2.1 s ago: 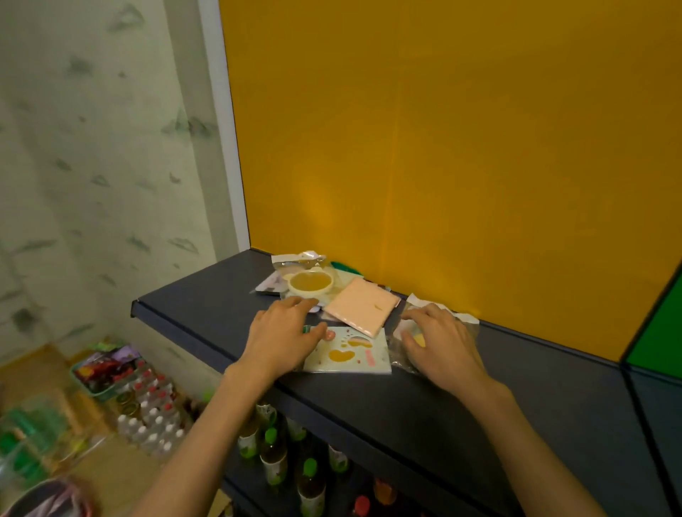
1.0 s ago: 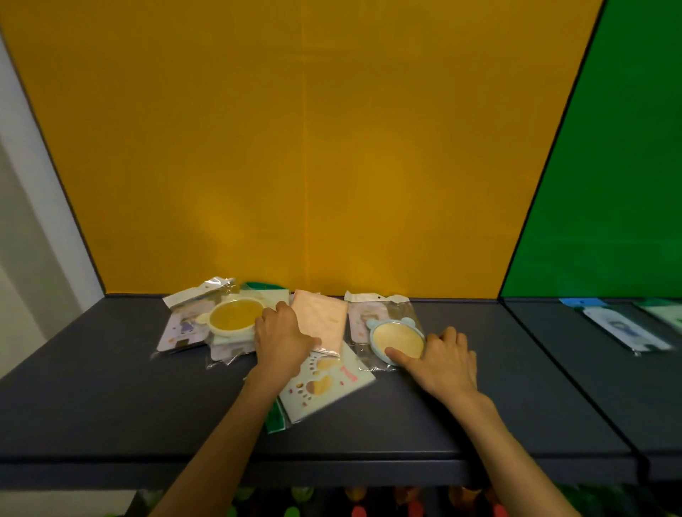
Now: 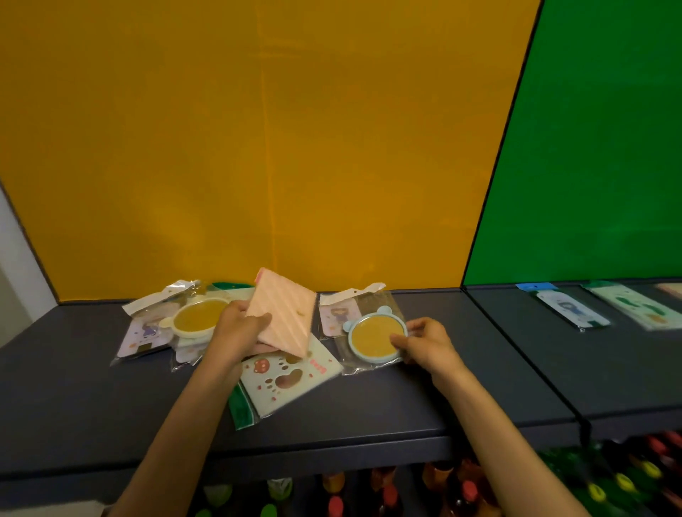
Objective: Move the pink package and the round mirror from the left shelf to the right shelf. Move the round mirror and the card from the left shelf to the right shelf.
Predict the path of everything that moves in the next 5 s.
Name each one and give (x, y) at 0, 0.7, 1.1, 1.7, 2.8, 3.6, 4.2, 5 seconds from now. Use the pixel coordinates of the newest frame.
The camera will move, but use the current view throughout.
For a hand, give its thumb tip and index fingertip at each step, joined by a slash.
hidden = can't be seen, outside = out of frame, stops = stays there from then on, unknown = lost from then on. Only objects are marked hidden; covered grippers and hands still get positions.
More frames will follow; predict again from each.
pink quilted package: (282, 311) (412, 317) (594, 351) outside outside outside stops
blue bear-eared round mirror: (376, 337) (530, 355) outside outside outside outside outside hidden
left hand: (269, 314)/(262, 306) (400, 334)/(401, 317) (600, 372)/(593, 354) outside outside outside outside outside/(640, 394)
right hand: (389, 338)/(403, 330) (553, 363)/(555, 355) outside outside outside outside outside outside/(652, 361)

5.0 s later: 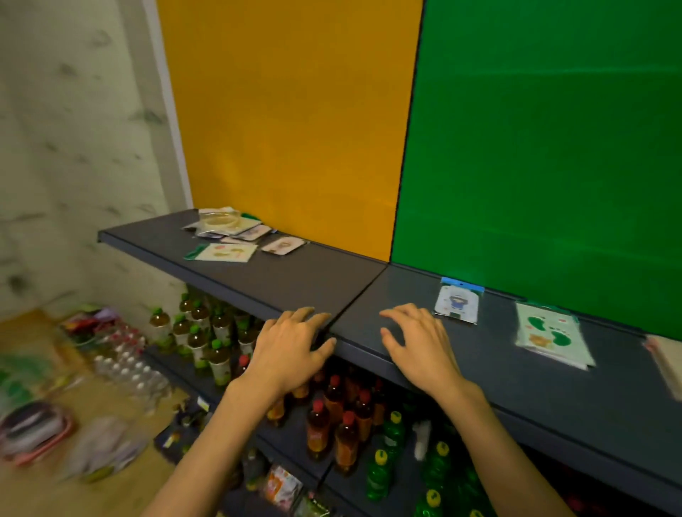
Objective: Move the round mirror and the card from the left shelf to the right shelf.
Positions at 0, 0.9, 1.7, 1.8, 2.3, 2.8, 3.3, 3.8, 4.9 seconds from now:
cream bear-eared round mirror: (221, 220) (221, 220) (221, 220) (220, 220) (219, 222) (208, 228) (215, 219) (265, 233) (428, 284)
footprint card with red bear face: (224, 253) (224, 253) (224, 253) (221, 251) (219, 252) (220, 257) (228, 249) (287, 250) (532, 375)
left hand: (335, 336)/(329, 307) (190, 250)/(189, 237) (205, 218)/(198, 217) (208, 217)/(200, 217) (205, 219)/(194, 217) (190, 224)/(194, 223) (194, 216)/(201, 212) (237, 226)/(244, 223) (399, 282)/(405, 278)
right hand: (383, 325)/(381, 309) (242, 239)/(244, 230) (247, 241)/(253, 238) (244, 243)/(251, 241) (232, 249)/(247, 244) (217, 258)/(247, 248) (230, 250)/(249, 247) (288, 257)/(300, 258) (540, 406)/(541, 402)

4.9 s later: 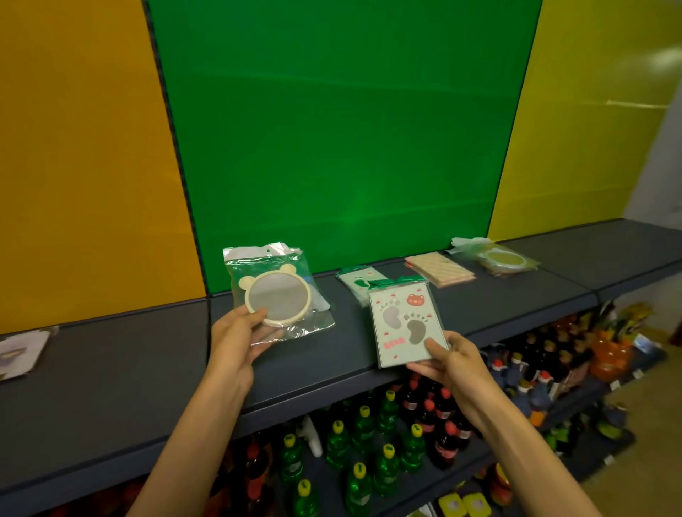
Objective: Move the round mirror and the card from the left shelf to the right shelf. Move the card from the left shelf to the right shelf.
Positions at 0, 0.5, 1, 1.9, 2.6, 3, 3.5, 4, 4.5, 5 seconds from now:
cream bear-eared round mirror: (278, 297) (292, 267) (309, 260) (482, 244) (498, 255) stops
footprint card with red bear face: (406, 322) (384, 274) (370, 278) stops
left hand: (267, 311)/(267, 304) (285, 277)/(284, 271) (307, 268)/(306, 264) (487, 245)/(481, 242) (506, 255)/(487, 261) (477, 254)/(461, 245) (383, 295)/(358, 280) (198, 413)/(161, 386) outside outside
right hand: (425, 339)/(420, 336) (401, 278)/(398, 278) (385, 282)/(391, 283) (523, 245)/(516, 241) (534, 249)/(527, 245) (491, 249)/(482, 245) (399, 282)/(385, 278) (230, 363)/(214, 352) outside outside

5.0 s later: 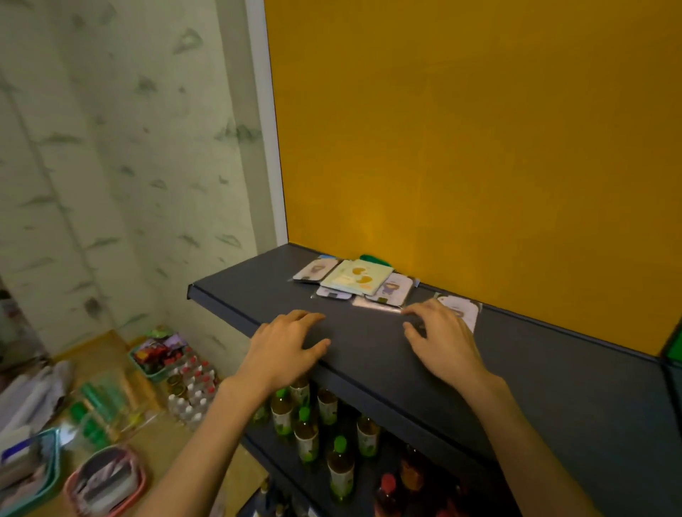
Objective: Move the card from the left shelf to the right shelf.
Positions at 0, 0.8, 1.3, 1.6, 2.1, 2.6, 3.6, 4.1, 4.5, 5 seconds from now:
lilac cartoon girl card: (315, 270) (315, 270) (314, 265) (309, 270) (295, 253) (316, 256) outside outside outside outside
footprint card with white cat: (361, 276) (361, 276) (361, 276) (358, 275) (365, 278) (387, 279) outside hidden outside outside
left hand: (329, 337)/(325, 310) (310, 272)/(306, 269) (320, 279)/(300, 260) (307, 276)/(299, 269) (287, 253)/(289, 249) (307, 256)/(311, 251) (673, 475)/(678, 444) outside outside outside
right hand: (404, 321)/(401, 308) (379, 297)/(382, 290) (376, 289)/(383, 288) (357, 275)/(378, 290) (350, 287)/(382, 300) (389, 296)/(396, 294) outside unknown

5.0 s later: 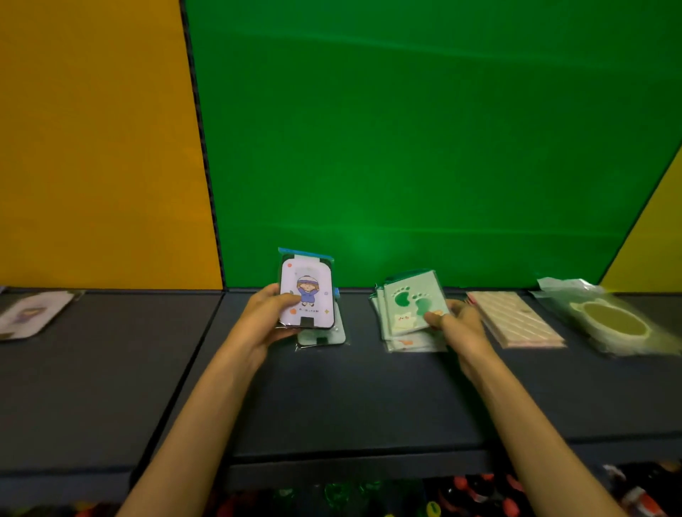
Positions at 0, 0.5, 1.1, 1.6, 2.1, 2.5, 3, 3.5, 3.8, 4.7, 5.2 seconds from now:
lilac cartoon girl card: (307, 290) (313, 303) (319, 315) stops
left hand: (298, 298)/(301, 288) (306, 309)/(309, 303) (317, 320)/(299, 337) (249, 348)/(232, 309) outside outside outside outside outside outside outside
right hand: (425, 318)/(430, 308) (423, 326)/(432, 326) (383, 314)/(384, 293) (280, 339)/(276, 313) (19, 408)/(27, 367) outside outside outside outside outside outside

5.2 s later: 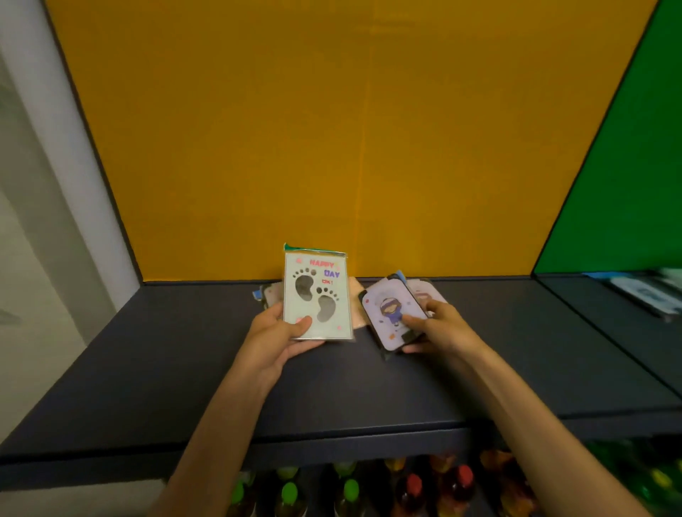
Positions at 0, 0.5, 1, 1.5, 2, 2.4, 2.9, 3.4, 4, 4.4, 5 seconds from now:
Happy Day footprint card: (318, 294) (484, 313) outside outside (664, 272) (649, 264) outside outside outside outside hidden
lilac cartoon girl card: (392, 312) (573, 339) outside outside outside (662, 284) (666, 290) stops
left hand: (313, 321)/(308, 299) (482, 340)/(472, 315) outside outside (669, 282)/(655, 269) (653, 274)/(639, 261) outside outside outside outside/(676, 273) (611, 379)/(562, 339)
right hand: (401, 318)/(404, 314) (574, 362)/(578, 351) outside outside outside (662, 291)/(655, 291) outside outside outside outside (611, 352)/(581, 330)

